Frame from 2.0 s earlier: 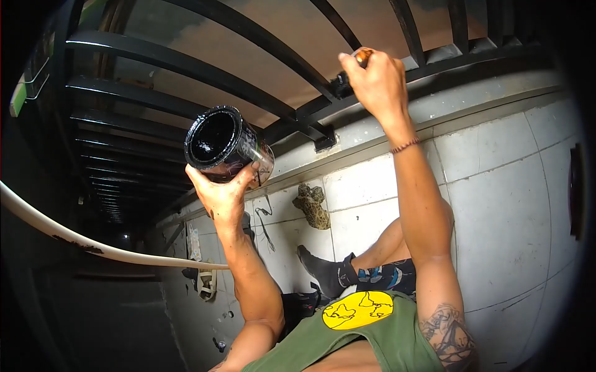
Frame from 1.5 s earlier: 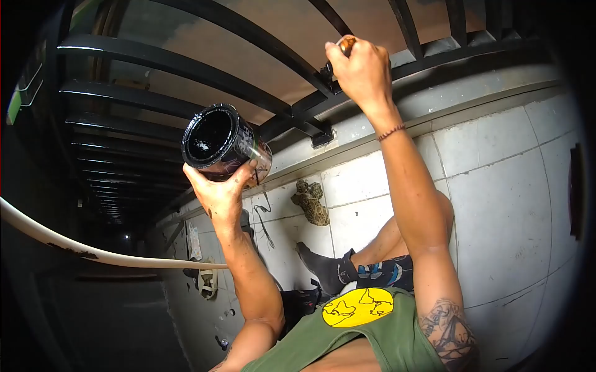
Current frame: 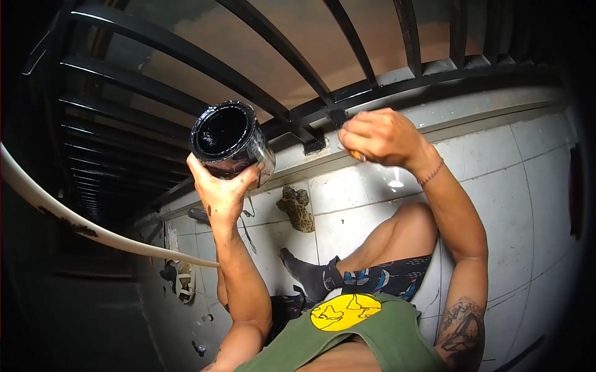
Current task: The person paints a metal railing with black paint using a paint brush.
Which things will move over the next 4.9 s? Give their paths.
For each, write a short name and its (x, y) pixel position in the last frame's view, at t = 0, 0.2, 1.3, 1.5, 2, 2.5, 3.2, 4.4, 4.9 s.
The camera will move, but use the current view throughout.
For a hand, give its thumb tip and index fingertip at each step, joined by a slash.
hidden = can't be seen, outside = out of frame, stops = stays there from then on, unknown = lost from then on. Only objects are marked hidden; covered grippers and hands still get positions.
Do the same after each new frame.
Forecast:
open can of black paint: (231, 142) (246, 144) (337, 232) (338, 246) (273, 312) (217, 217) (242, 201) (257, 201) (262, 202)
paint brush with orange handle tip: (346, 135) (330, 102) (406, 130) (397, 140) (388, 145) (248, 20) outside outside outside
left hand: (260, 165)/(212, 142) (274, 170)/(227, 143) (341, 268)/(312, 214) (340, 280)/(315, 227) (248, 300)/(263, 243) (209, 257)/(210, 210) (240, 232)/(238, 183) (256, 231)/(255, 184) (258, 232)/(260, 185)
right hand: (349, 144)/(349, 138) (333, 113)/(335, 105) (408, 136)/(415, 131) (399, 146)/(406, 142) (387, 150)/(396, 147) (282, 44)/(250, 30) (272, 0)/outside (302, 36)/(284, 31) (236, 0)/(221, 3)

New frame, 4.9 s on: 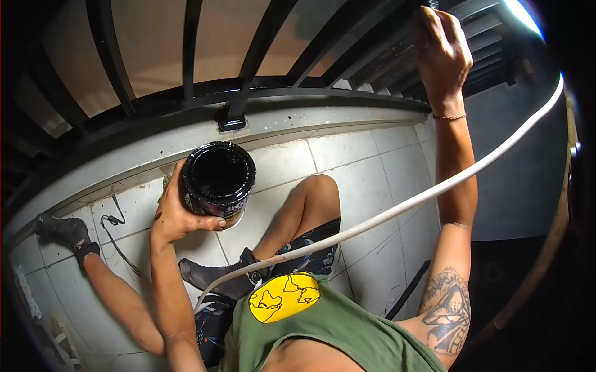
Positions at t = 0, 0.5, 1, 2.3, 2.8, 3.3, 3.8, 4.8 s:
open can of black paint: (218, 182) (237, 164) (228, 168) (235, 166) (235, 158) (287, 140) (311, 119) (256, 131)
paint brush with orange handle tip: (431, 11) (356, 113) (245, 169) (254, 161) (307, 149) (370, 130) (395, 112) outside
left hand: (224, 224)/(203, 160) (240, 201)/(210, 145) (231, 188)/(201, 145) (233, 193)/(213, 144) (229, 184)/(209, 137) (276, 174)/(264, 112) (302, 158)/(288, 96) (262, 169)/(229, 110)
right hand: (412, 19)/(414, 14) (375, 115)/(382, 108) (253, 184)/(250, 176) (268, 176)/(265, 168) (319, 147)/(320, 137) (377, 141)/(383, 132) (405, 126)/(409, 116) (445, 6)/outside

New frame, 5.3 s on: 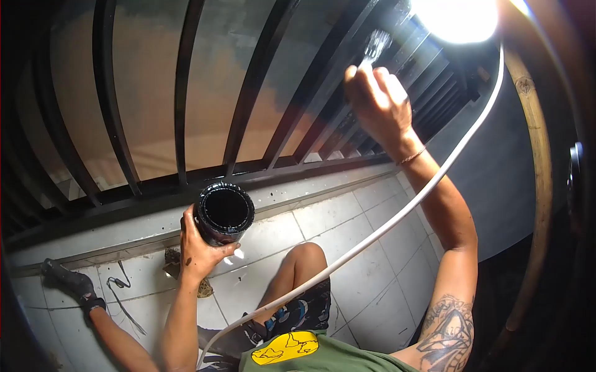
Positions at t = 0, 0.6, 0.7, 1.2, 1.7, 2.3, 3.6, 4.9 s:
open can of black paint: (223, 215) (215, 223) (214, 223) (211, 226) (210, 228) (208, 232) (205, 234) (207, 237)
paint brush with orange handle tip: (370, 58) (384, 27) (392, 16) (390, 24) (352, 81) (381, 34) (379, 41) (318, 127)
left hand: (236, 246)/(200, 204) (227, 252)/(192, 213) (227, 253)/(191, 214) (225, 255)/(190, 218) unknown
right hand: (357, 84)/(356, 76) (370, 47)/(365, 35) (377, 38)/(373, 28) (374, 46)/(367, 37) (341, 104)/(339, 95) (373, 52)/(368, 39) (365, 64)/(362, 57) (315, 132)/(318, 129)

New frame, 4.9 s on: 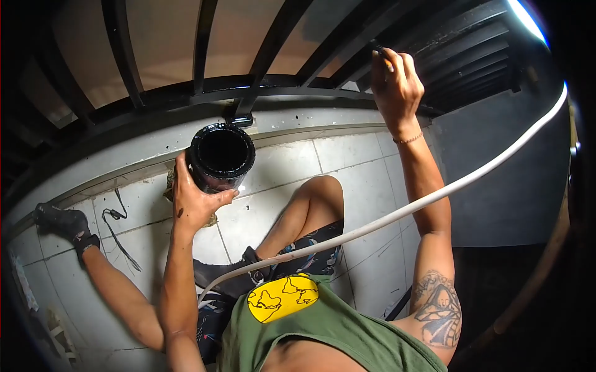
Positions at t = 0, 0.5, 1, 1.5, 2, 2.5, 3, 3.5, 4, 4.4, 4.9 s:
open can of black paint: (221, 159) (222, 160) (222, 161) (231, 164) (241, 161) (242, 163) (247, 165) (245, 164) (243, 164) (243, 166) (231, 168)
paint brush with orange handle tip: (380, 52) (411, 25) (399, 70) (489, 54) (385, 107) (411, 98) (418, 93) (405, 105) (407, 113) (405, 112) (344, 103)
left hand: (233, 191)/(196, 148) (234, 193)/(198, 149) (234, 194)/(200, 151) (242, 197)/(208, 151) (253, 197)/(217, 146) (257, 200)/(220, 149) (260, 200)/(227, 151) (259, 200)/(224, 149) (260, 202)/(224, 153) (260, 202)/(225, 154) (249, 203)/(210, 153)
right hand: (374, 57)/(380, 54) (404, 42)/(403, 31) (404, 83)/(408, 74) (493, 68)/(499, 65) (385, 118)/(391, 108) (422, 93)/(423, 94) (430, 91)/(432, 93) (411, 105)/(413, 105) (403, 106)/(405, 107) (402, 107)/(406, 109) (338, 109)/(344, 106)

